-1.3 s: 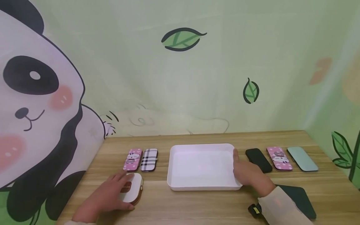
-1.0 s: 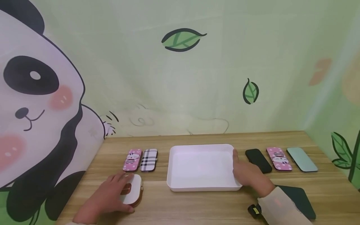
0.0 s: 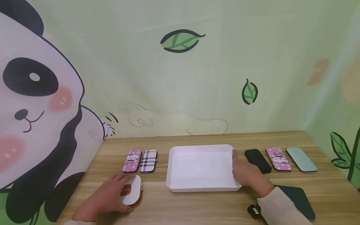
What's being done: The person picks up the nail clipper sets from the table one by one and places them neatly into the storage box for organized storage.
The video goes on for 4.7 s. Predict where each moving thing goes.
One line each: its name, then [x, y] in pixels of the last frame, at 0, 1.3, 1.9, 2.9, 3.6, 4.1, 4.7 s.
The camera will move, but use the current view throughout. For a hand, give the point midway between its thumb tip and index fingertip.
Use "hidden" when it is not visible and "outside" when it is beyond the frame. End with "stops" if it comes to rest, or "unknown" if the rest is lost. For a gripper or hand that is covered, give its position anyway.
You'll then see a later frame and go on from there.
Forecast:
white and brown square nail clipper case: [126, 190] [139, 179] [149, 168] [175, 161] [182, 160] [182, 161] [183, 164]
left hand: [137, 186] [147, 174] [156, 164] [180, 158] [187, 157] [187, 157] [187, 161]

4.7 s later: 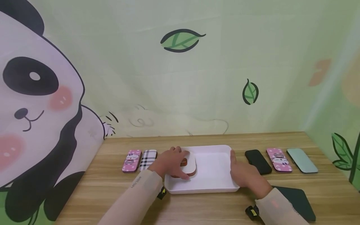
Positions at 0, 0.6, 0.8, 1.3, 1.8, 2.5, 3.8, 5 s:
left hand: [187, 161] [186, 161] [186, 161] [186, 162] [186, 161] [178, 154] [148, 147] [137, 154]

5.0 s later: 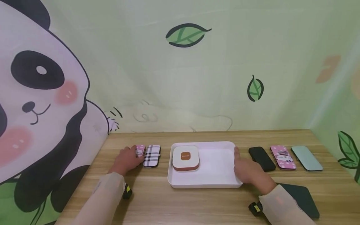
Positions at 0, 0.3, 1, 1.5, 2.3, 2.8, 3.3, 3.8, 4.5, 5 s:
pink cartoon nail clipper case: [137, 154] [137, 155] [136, 155] [135, 155] [142, 152] [154, 149] [168, 146] [181, 146] [199, 149] [205, 151]
left hand: [141, 149] [141, 150] [141, 151] [140, 152] [146, 146] [156, 143] [168, 140] [181, 142] [197, 145] [201, 148]

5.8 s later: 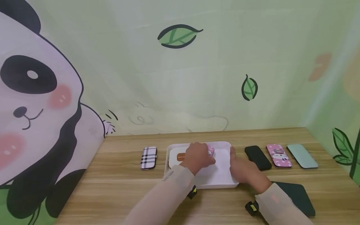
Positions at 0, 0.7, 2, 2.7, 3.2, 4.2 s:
left hand: [205, 155] [206, 158] [206, 160] [205, 160] [202, 158] [172, 139]

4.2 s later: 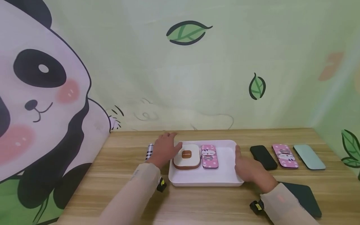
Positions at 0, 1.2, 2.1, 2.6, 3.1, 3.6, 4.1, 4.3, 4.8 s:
plaid nail clipper case: [151, 153] [154, 154] [154, 153] [157, 152] [163, 147] [178, 145] [192, 145] [197, 144] [212, 147]
left hand: [177, 136] [157, 148] [157, 149] [159, 146] [166, 141] [178, 140] [192, 139] [197, 138] [210, 142]

